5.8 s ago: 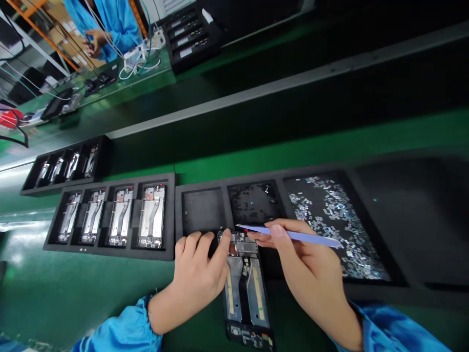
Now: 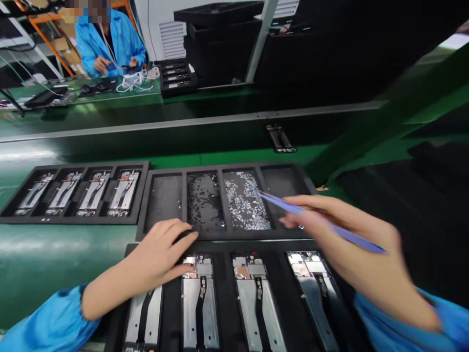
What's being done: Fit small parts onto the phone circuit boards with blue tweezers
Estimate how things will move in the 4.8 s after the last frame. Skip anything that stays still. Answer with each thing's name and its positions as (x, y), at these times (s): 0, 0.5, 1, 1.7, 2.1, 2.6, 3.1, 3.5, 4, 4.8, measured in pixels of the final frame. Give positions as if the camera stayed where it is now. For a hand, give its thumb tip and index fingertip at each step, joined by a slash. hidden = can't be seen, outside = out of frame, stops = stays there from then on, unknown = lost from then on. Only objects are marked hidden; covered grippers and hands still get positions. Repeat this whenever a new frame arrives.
blue tweezers: hidden (266, 203) (266, 202) (265, 205) (264, 204) (265, 207) (269, 233) (239, 274) (256, 251) (266, 237)
left hand: (191, 266)/(195, 237) (209, 248)/(206, 231) (209, 247)/(207, 230) (209, 249)/(205, 230) (209, 249)/(206, 230) (210, 249)/(206, 229) (208, 245)/(208, 233) (213, 255)/(216, 242) (207, 255)/(216, 251) (210, 255)/(218, 249)

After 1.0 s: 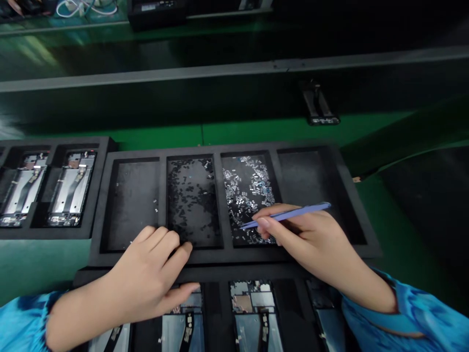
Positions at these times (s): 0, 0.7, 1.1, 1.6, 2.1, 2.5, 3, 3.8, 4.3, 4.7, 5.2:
blue tweezers: (286, 215) (284, 221) (283, 219) (283, 224) (297, 286) outside outside (285, 283) (274, 294) (393, 256) (296, 296)
left hand: (193, 279)/(191, 248) (193, 281)/(188, 247) (193, 282)/(190, 247) (194, 282)/(190, 247) (191, 285)/(191, 261) (195, 327)/(201, 295) (186, 317)/(202, 308) (193, 298)/(205, 291) (192, 298)/(208, 291) (188, 298)/(206, 291) (188, 285)/(201, 264)
right hand: (260, 217)/(267, 238) (259, 226)/(265, 242) (260, 224)/(266, 241) (254, 231)/(256, 243) (261, 264)/(253, 265) outside (234, 329)/(222, 322) (245, 293)/(256, 293) (239, 299)/(251, 297) (316, 240)/(310, 236) (271, 271)/(261, 266)

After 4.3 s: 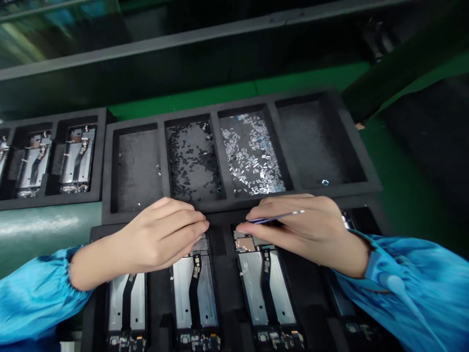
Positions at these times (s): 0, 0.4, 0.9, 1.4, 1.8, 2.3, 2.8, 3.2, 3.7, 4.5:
blue tweezers: (273, 218) (382, 147) (293, 218) (294, 213) (282, 219) (263, 208) (333, 204) (405, 199) (411, 196) (419, 209)
left hand: (198, 236)/(212, 228) (194, 236)/(209, 227) (194, 229)/(205, 212) (193, 229)/(205, 211) (194, 231)/(205, 211) (194, 230)/(203, 210) (192, 227)/(205, 211) (191, 228)/(207, 211) stops
right hand: (240, 226)/(252, 227) (310, 157)/(305, 156) (270, 205)/(260, 201) (267, 205)/(257, 199) (258, 207)/(250, 205) (240, 207)/(246, 212) unknown

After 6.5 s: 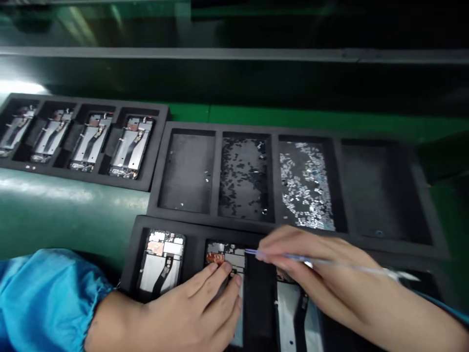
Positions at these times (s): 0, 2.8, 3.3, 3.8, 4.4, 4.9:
blue tweezers: (326, 263) (347, 239) (227, 259) (159, 229) (162, 232) (163, 232)
right hand: (267, 254)/(255, 258) (323, 228)/(308, 218) (180, 258)/(200, 269) (139, 227)/(151, 234) (141, 228)/(152, 233) (147, 232)/(147, 234)

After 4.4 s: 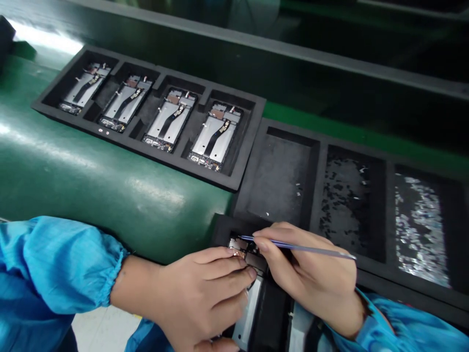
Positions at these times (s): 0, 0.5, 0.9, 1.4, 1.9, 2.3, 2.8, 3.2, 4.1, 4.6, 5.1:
blue tweezers: (297, 247) (299, 249) (285, 246) outside hidden hidden outside hidden outside outside outside
left hand: (241, 350)/(250, 297) (241, 342)/(250, 297) (241, 344)/(250, 298) (251, 301)/(255, 288) (361, 307)/(342, 286) (390, 298)/(366, 290) (355, 286)/(366, 296) (356, 277)/(357, 281) (355, 292)/(360, 290) (356, 306)/(351, 288) (362, 307)/(351, 292)
right hand: (259, 234)/(255, 240) (258, 240)/(254, 242) (247, 241)/(249, 240) (381, 286)/(348, 284) outside unknown

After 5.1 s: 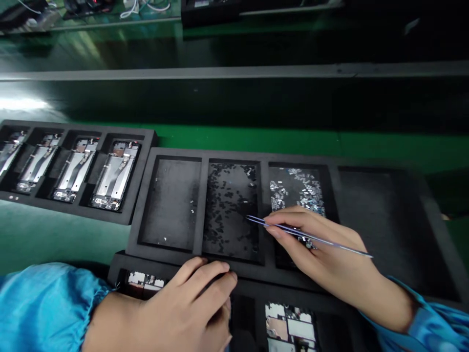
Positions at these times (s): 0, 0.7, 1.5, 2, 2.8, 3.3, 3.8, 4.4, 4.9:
blue tweezers: (308, 237) (264, 298) (252, 310) (257, 311) (324, 275) (290, 253) (279, 249) (278, 247) (305, 271)
left hand: (228, 320)/(226, 305) (185, 325)/(192, 295) (185, 327)/(191, 292) (183, 322)/(194, 288) (181, 321)/(198, 287) (180, 322)/(195, 289) (181, 323)/(195, 288) (182, 326)/(194, 288) (176, 338)/(178, 311)
right hand: (270, 231)/(264, 224) (225, 277)/(248, 296) (220, 283)/(236, 306) (225, 287)/(240, 312) (261, 249)/(268, 248) (252, 245)/(251, 249) (245, 240)/(245, 241) (244, 239)/(244, 237) (256, 254)/(264, 244)

